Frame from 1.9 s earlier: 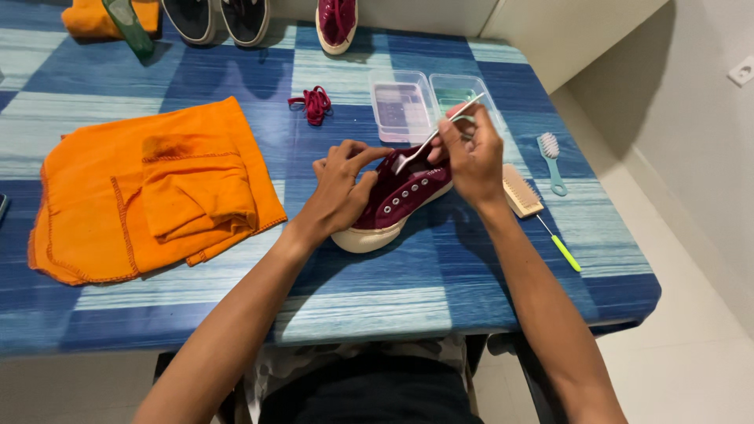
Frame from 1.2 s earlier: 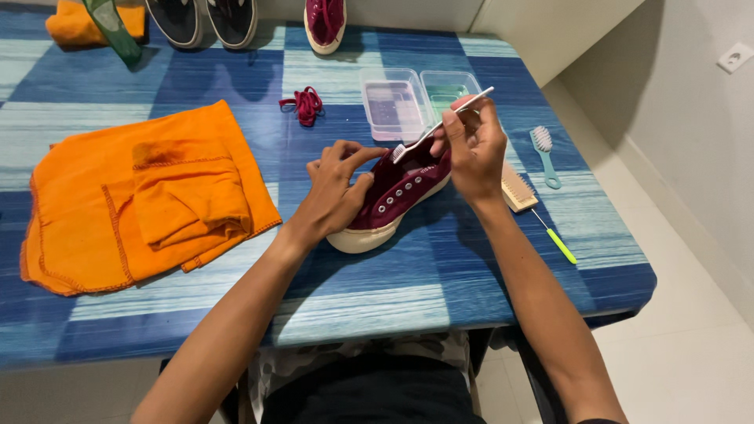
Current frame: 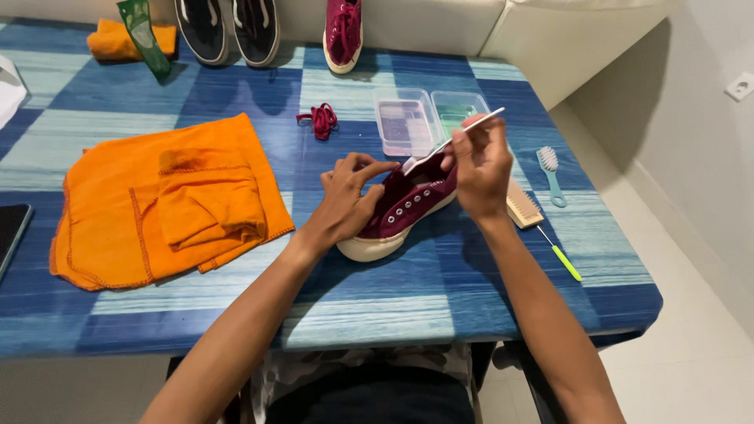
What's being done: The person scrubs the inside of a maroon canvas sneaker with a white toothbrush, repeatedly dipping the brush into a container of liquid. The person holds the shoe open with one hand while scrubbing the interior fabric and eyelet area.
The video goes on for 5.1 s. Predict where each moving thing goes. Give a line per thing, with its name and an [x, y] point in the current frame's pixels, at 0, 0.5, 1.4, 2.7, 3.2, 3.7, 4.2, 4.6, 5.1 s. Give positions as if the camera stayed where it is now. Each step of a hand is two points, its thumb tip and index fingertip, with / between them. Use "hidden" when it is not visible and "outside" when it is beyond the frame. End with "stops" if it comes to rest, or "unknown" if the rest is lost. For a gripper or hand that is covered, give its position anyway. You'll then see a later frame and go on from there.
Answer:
white toothbrush: [452, 139] [438, 148] [439, 148] [437, 147] [432, 151] [445, 143] [446, 144] [441, 145] [448, 143]
right hand: [454, 133]/[455, 128] [440, 140]/[446, 135] [449, 136]/[449, 130] [436, 141]/[441, 135] [436, 143]/[440, 137] [451, 136]/[455, 128] stops

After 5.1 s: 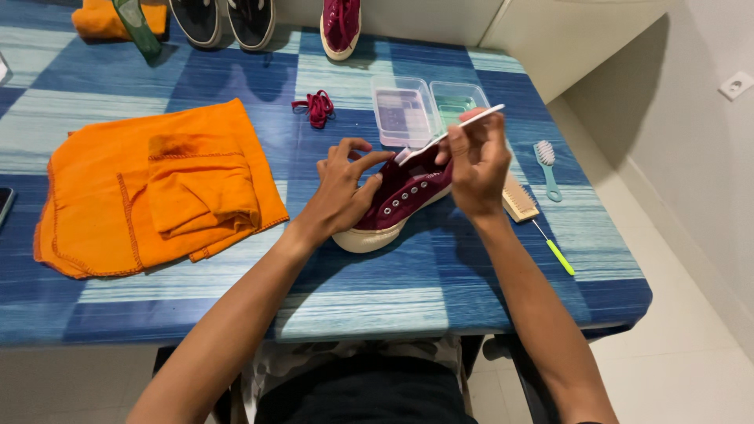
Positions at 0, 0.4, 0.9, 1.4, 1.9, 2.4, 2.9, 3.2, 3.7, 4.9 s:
white toothbrush: [449, 133] [448, 134] [437, 140] [439, 137] [431, 145] [445, 137] [439, 139] [438, 140] [426, 146] [427, 146]
right hand: [452, 127]/[453, 121] [455, 128]/[460, 122] [437, 136]/[439, 131] [445, 130]/[448, 124] [436, 138]/[443, 133] [443, 131]/[453, 124] [435, 135]/[444, 127] [431, 137]/[441, 129] stops

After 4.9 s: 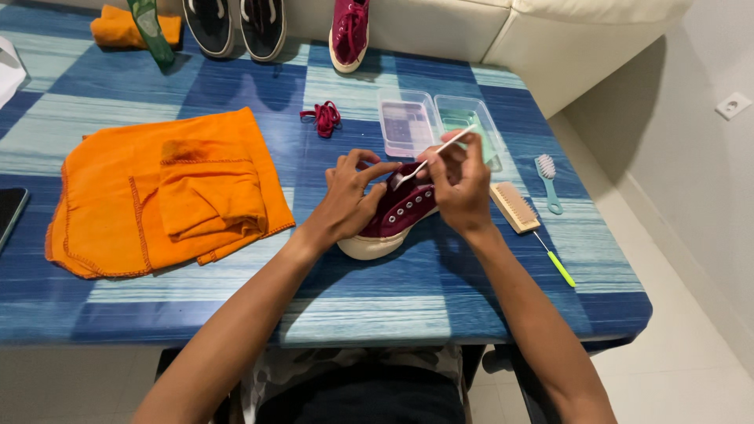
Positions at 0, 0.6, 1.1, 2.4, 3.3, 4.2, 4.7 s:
white toothbrush: [434, 154] [431, 156] [445, 152] [427, 158] [427, 159] [424, 162] [412, 167]
right hand: [437, 150]/[448, 138] [431, 153]/[442, 142] [441, 149]/[457, 139] [421, 158]/[434, 146] [416, 160]/[431, 147] [414, 163]/[427, 147] [406, 169]/[416, 154]

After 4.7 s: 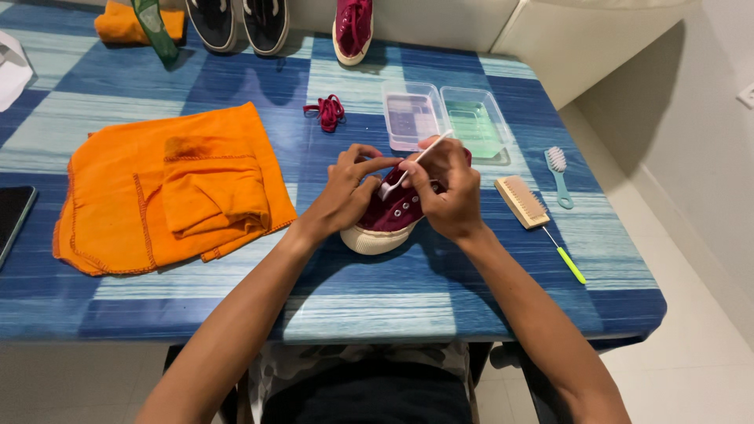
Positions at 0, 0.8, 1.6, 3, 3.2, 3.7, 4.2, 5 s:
white toothbrush: [415, 163] [411, 166] [410, 169] [428, 158] [414, 173] [417, 168] [435, 154] [410, 172]
right hand: [408, 165]/[418, 149] [408, 167]/[418, 153] [407, 167]/[419, 154] [418, 162]/[431, 151] [404, 174]/[416, 163] [410, 168]/[420, 156] [428, 153]/[441, 144] [403, 172]/[414, 158]

